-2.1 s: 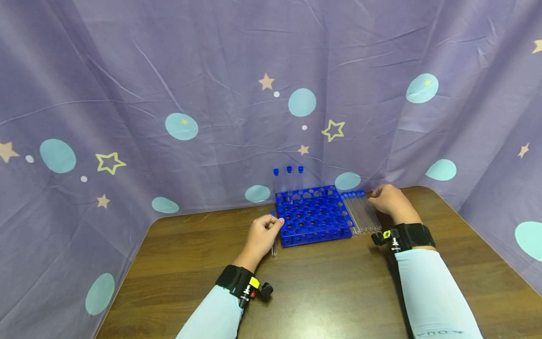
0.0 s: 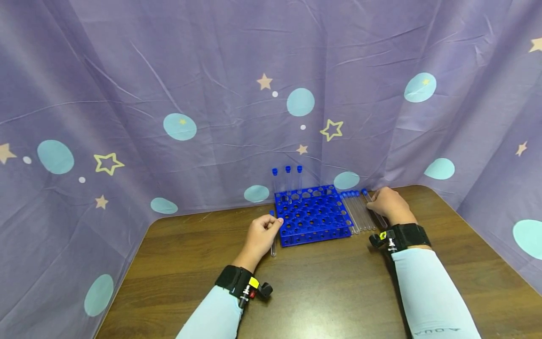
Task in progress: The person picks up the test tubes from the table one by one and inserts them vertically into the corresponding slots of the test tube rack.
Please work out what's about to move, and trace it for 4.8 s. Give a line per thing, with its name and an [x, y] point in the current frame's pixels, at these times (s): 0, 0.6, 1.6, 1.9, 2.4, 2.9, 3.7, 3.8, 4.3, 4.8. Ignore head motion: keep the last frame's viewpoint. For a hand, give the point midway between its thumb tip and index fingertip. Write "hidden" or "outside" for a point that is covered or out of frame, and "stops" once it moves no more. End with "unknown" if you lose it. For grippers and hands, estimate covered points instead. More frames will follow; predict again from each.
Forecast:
clear test tube with blue cap: [374, 208] [375, 206] [364, 183] [360, 177] [352, 171] [338, 172] [312, 174] [312, 176] [310, 182] [310, 183]
right hand: [369, 207] [369, 203] [356, 178] [353, 172] [347, 166] [333, 169] [307, 171] [306, 173] [304, 180] [305, 182]

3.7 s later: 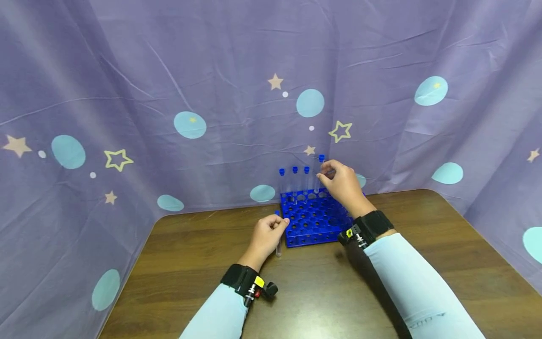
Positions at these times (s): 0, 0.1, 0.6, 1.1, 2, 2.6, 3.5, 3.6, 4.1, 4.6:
right hand: [314, 172] [313, 174] [310, 181] [312, 183] [321, 186] [344, 185] [364, 199] [365, 201] [366, 205] [366, 206]

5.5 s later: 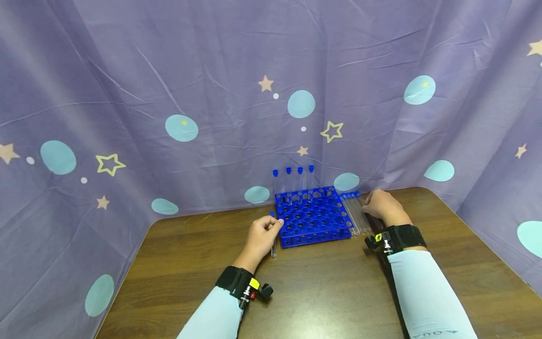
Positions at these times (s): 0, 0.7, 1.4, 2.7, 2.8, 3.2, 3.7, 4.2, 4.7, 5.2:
clear test tube with blue cap: [367, 212] [367, 208] [360, 190] [328, 174] [326, 173] [321, 177] [321, 181] stops
right hand: [361, 210] [364, 207] [351, 185] [323, 171] [321, 171] [317, 175] [316, 181] [317, 182] [322, 181] [338, 184]

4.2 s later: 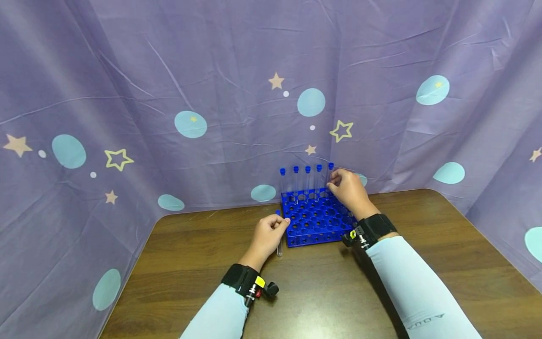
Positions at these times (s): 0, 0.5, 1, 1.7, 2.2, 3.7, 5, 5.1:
clear test tube with blue cap: [369, 215] [369, 215] [369, 215] [369, 215] [369, 215] [369, 213] [368, 195] [366, 191]
right hand: [324, 182] [329, 181] [346, 184] [356, 197] [359, 204] [362, 210] [359, 192] [358, 188]

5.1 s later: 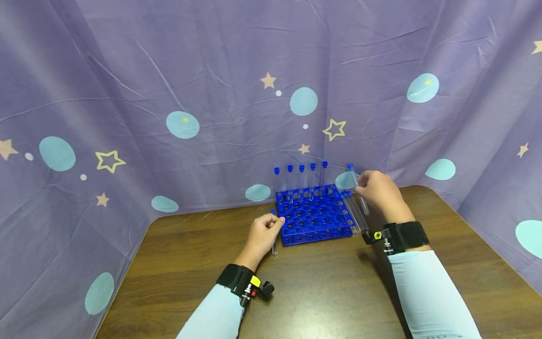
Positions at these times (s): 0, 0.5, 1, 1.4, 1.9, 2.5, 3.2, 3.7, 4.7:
clear test tube with blue cap: [359, 189] [346, 175] [339, 170] [332, 174] [332, 177] stops
right hand: [351, 186] [341, 171] [333, 168] [329, 173] [329, 178] [329, 180] [331, 191] [332, 197] [332, 197]

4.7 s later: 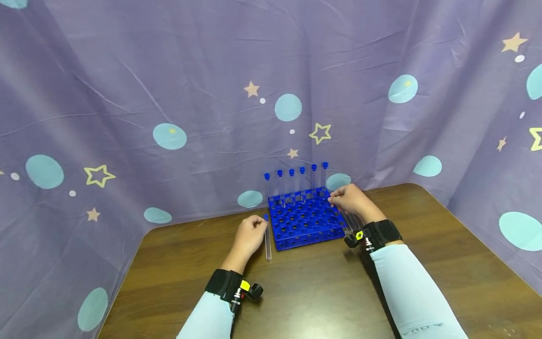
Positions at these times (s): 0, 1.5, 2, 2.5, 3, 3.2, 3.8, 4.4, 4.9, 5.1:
clear test tube with blue cap: [268, 238] [263, 238] [261, 234] [257, 213] [259, 193] [260, 188] [269, 193] [273, 200] stops
left hand: [260, 224] [259, 229] [255, 224] [250, 200] [250, 184] [252, 180] [260, 184] [266, 191] [266, 195] [267, 196]

